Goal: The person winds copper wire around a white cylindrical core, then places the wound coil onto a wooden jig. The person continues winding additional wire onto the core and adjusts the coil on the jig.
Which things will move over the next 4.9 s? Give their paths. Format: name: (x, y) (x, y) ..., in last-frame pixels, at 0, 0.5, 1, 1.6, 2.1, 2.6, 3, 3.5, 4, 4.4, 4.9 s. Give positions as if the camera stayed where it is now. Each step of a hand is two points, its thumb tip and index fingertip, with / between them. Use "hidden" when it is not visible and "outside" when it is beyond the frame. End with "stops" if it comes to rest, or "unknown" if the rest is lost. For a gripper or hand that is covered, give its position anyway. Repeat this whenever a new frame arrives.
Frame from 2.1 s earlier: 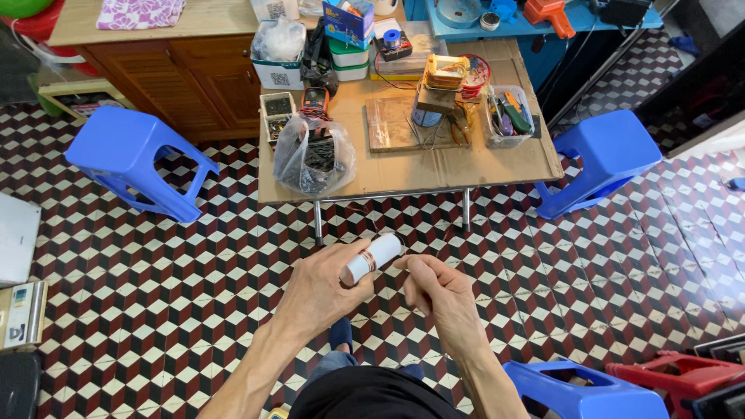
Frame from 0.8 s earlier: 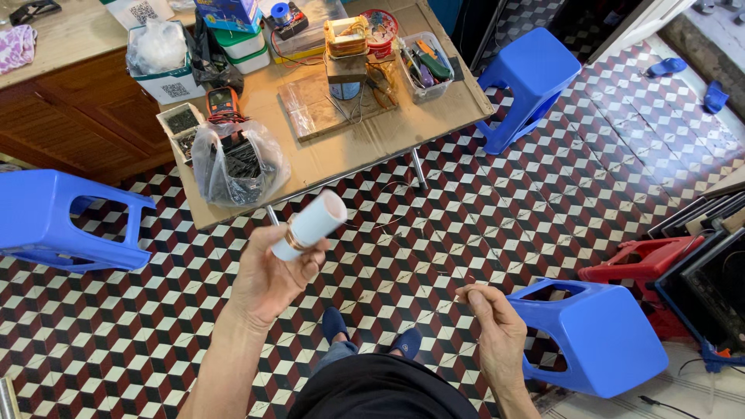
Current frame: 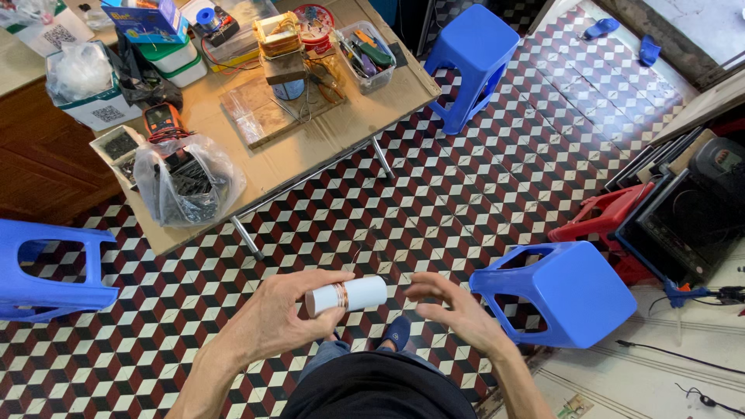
white tube with copper windings: (347, 296) (301, 339) (193, 309) (202, 324) (220, 355) (157, 384) (192, 417) outside (221, 400) (233, 408) (235, 357)
thin copper wire: (367, 250) (317, 243) (275, 291) (284, 301) (275, 340) hidden hidden hidden (233, 416) (261, 398) (254, 385)
left hand: (336, 316)/(351, 274) (290, 364)/(308, 319) (176, 328)/(212, 298) (186, 338)/(217, 310) (205, 367)/(231, 345) (142, 394)/(164, 379) (174, 418)/(196, 392) outside outside/(207, 401) outside/(216, 400) (208, 391)/(225, 358)
right hand: (418, 308)/(414, 276) (369, 222)/(347, 222) (369, 277)/(354, 287) (376, 312)/(365, 304) (418, 336)/(421, 316) (404, 306)/(417, 294) (369, 273)/(387, 262) outside outside (299, 378)/(297, 383) (284, 393)/(298, 387)

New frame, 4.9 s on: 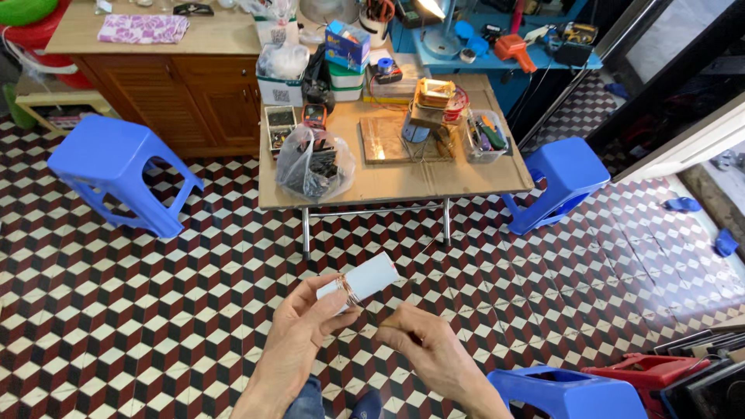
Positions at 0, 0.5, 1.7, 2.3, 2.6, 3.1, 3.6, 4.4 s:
white tube with copper windings: (359, 283) (390, 277) (434, 190) (477, 127) (486, 110) (481, 93) (470, 87) (474, 70)
thin copper wire: (361, 312) (389, 299) (437, 188) (463, 143) (489, 120) (483, 100) (473, 83) (469, 75)
left hand: (336, 293)/(344, 282) (361, 275)/(374, 269) (428, 193)/(420, 189) (463, 124)/(461, 127) (488, 109)/(473, 110) (483, 93)/(470, 96) (471, 86)/(462, 89) (467, 67)/(464, 74)
right hand: (381, 329)/(387, 334) (418, 334)/(414, 327) (474, 198)/(478, 213) (483, 147)/(479, 162) (511, 136)/(508, 147) (510, 115)/(503, 125) (488, 78)/(486, 84) (473, 76)/(470, 80)

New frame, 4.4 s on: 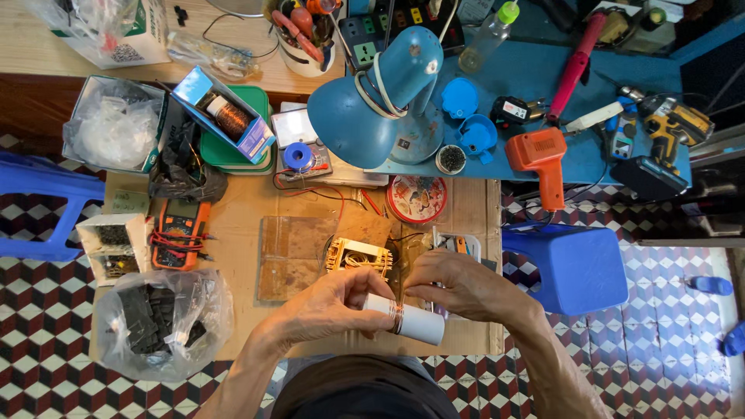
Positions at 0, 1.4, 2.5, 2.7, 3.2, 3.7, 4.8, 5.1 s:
white tube with copper windings: (403, 319) (377, 294) (391, 300) (407, 315) (418, 317) (437, 301) (447, 210) (458, 195)
thin copper wire: (400, 305) (385, 301) (391, 306) (400, 311) (410, 314) (430, 304) (409, 238) (404, 221)
left hand: (386, 320)/(388, 304) (371, 301)/(371, 287) (375, 306)/(384, 290) (385, 312)/(402, 308) (397, 309)/(410, 306) (415, 297)/(426, 293) (392, 255)/(378, 237) (392, 224)/(389, 221)
right hand: (412, 296)/(410, 291) (398, 322)/(400, 325) (399, 321)/(391, 315) (403, 309)/(396, 295) (428, 274)/(419, 253) (473, 295)/(438, 285) (448, 195)/(444, 194) (464, 182)/(455, 182)

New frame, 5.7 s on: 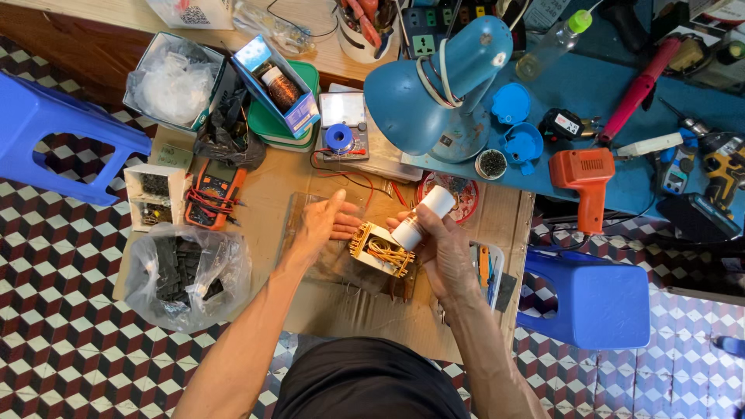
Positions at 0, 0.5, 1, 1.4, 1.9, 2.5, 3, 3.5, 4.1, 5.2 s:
white tube with copper windings: (423, 218) (448, 234) (597, 336) (555, 418) outside outside outside (584, 402) (566, 370) (421, 287)
thin copper wire: (375, 219) (395, 275) (490, 303) (470, 341) (452, 351) (461, 350) (503, 329) (478, 280) (375, 215) (342, 279)
left hand: (346, 183)/(361, 203) (363, 296)/(355, 303) (418, 295)/(434, 283) (407, 297)/(410, 295) (386, 276)/(397, 222) (360, 263)/(387, 228) (429, 246)/(421, 239) (428, 193)/(413, 211) (347, 178)/(339, 208) (319, 278)/(312, 269)
right hand: (424, 209)/(417, 209) (451, 223)/(438, 224) (612, 327)/(602, 321) (569, 409)/(562, 406) outside outside outside (593, 391)/(587, 384) (566, 361)/(562, 352) (409, 281)/(433, 281)

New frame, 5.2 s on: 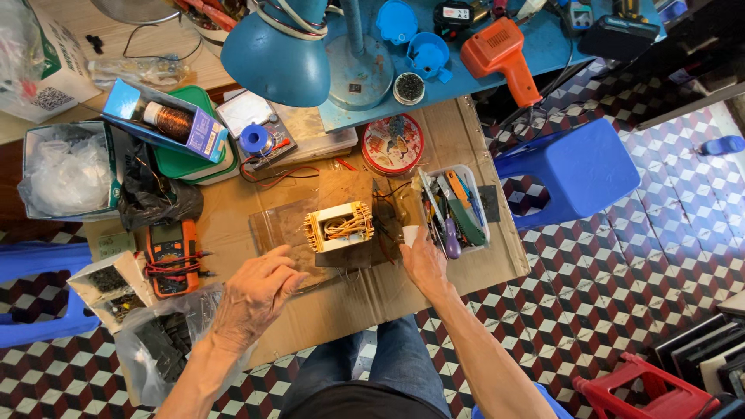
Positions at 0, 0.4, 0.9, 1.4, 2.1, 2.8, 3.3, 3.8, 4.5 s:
yellow and white transformer bobbin: (339, 227) (339, 227) (339, 227) (344, 226) (339, 220) (351, 236) (349, 234) (352, 229) (351, 237)
thin copper wire: (332, 270) (340, 276) (300, 277) (337, 271) (379, 264) (384, 272) (386, 230) (383, 211) (355, 198)
left hand: (302, 279)/(292, 274) (306, 292)/(294, 289) (308, 329)/(299, 326) (354, 248)/(323, 197) (344, 244)/(336, 212) (344, 258)/(362, 223) (369, 257)/(314, 199) (378, 238)/(357, 209) (355, 204)/(351, 200)
right hand: (398, 240)/(420, 227) (366, 254)/(368, 257) (295, 251)/(291, 247) (303, 255)/(305, 267) (414, 307)/(417, 310) (398, 264)/(405, 231) (392, 227)/(389, 233) (386, 201)/(384, 209) (358, 171)/(354, 180)

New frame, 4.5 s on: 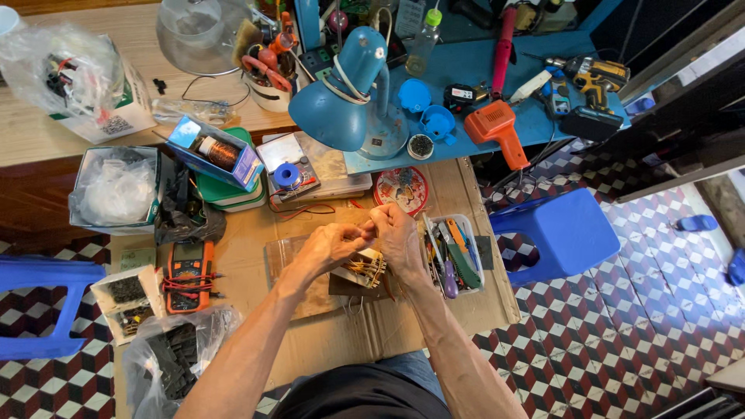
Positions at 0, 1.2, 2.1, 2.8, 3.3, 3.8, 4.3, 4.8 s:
thin copper wire: (370, 232) hidden (386, 285) (446, 328) (467, 324) (445, 346) (441, 335) (436, 344)
left hand: (369, 236)/(364, 234) (335, 188)/(334, 199) (385, 315)/(382, 317) (428, 349)/(433, 341) (433, 362)/(434, 352) (424, 369)/(424, 362) (422, 363)/(425, 354) (365, 299)/(371, 240)
right hand: (374, 209)/(369, 216) (351, 259)/(356, 250) (392, 244)/(383, 241) (492, 332)/(497, 317) (453, 341)/(439, 337) (478, 325)/(465, 323) (460, 367)/(444, 351) (484, 346)/(466, 347)

